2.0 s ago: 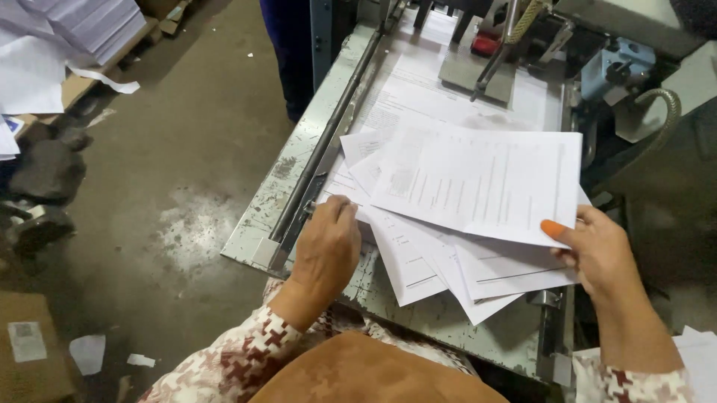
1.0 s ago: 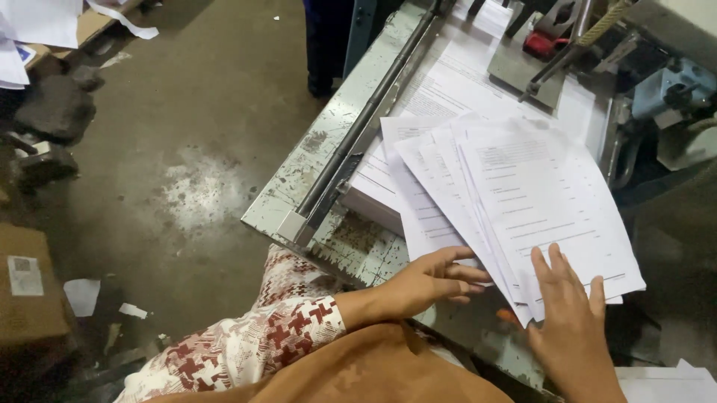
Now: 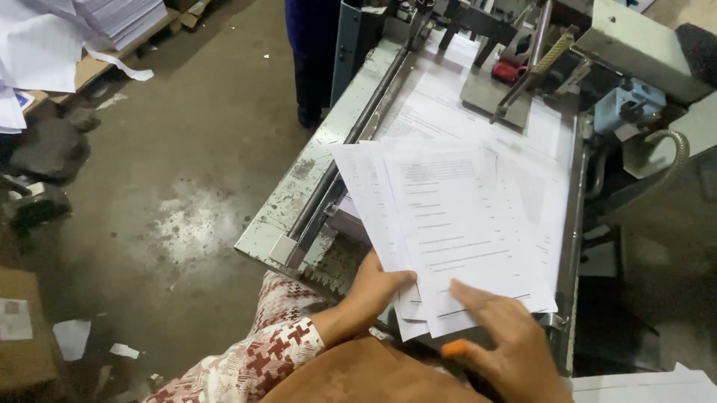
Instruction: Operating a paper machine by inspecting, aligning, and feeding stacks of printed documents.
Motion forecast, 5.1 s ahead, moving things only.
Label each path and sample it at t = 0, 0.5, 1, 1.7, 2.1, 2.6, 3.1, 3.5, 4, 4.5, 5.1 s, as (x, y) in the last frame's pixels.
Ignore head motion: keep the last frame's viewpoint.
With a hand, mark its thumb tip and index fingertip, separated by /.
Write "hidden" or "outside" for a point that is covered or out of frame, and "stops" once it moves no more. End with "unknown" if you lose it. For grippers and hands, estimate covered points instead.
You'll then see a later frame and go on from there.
bundle of folded printed sheets: (448, 235) (443, 291) (488, 225) (545, 171) (572, 163) (618, 168) (609, 250) (631, 248) (648, 275) (648, 309) (575, 316)
left hand: (412, 278)/(417, 245) (373, 309)/(389, 279) (423, 271)/(416, 239) (489, 159)/(458, 100) (513, 158)/(471, 128) (500, 150)/(495, 159) (538, 250)/(531, 248) (533, 264)/(522, 274) (545, 293)/(524, 307) (538, 303)/(520, 313) (509, 310)/(478, 311)
right hand: (448, 351)/(454, 288) (555, 314)/(518, 323) (505, 314)/(512, 283) (539, 204)/(556, 189) (534, 189)/(569, 177) (569, 205)/(618, 184) (591, 278)/(612, 250) (687, 295)/outside (602, 313)/(587, 297) (559, 331)/(578, 332) (658, 380)/(635, 328)

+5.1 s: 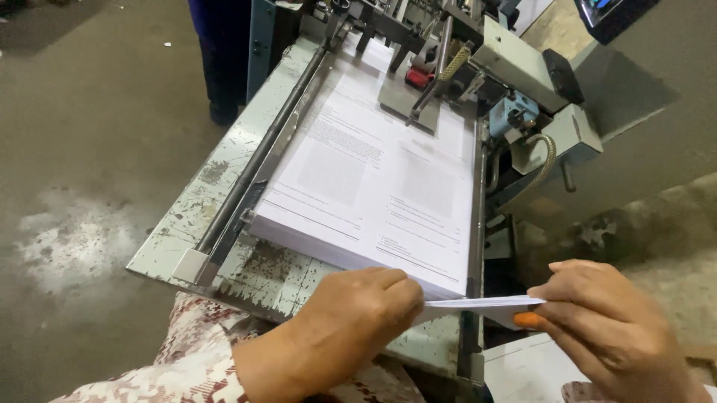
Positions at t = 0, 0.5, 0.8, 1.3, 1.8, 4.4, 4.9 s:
bundle of folded printed sheets: (479, 306) (462, 306) (464, 302) (455, 309) (440, 304) hidden hidden
left hand: (425, 307)/(398, 311) (342, 303)/(340, 304) (381, 308)/(368, 305) (341, 296)/(360, 299) (325, 298)/(342, 301) unknown
right hand: (543, 354)/(524, 310) (557, 392)/(544, 282) (553, 390)/(529, 285) (563, 295)/(541, 280) (533, 209)/(544, 205) unknown

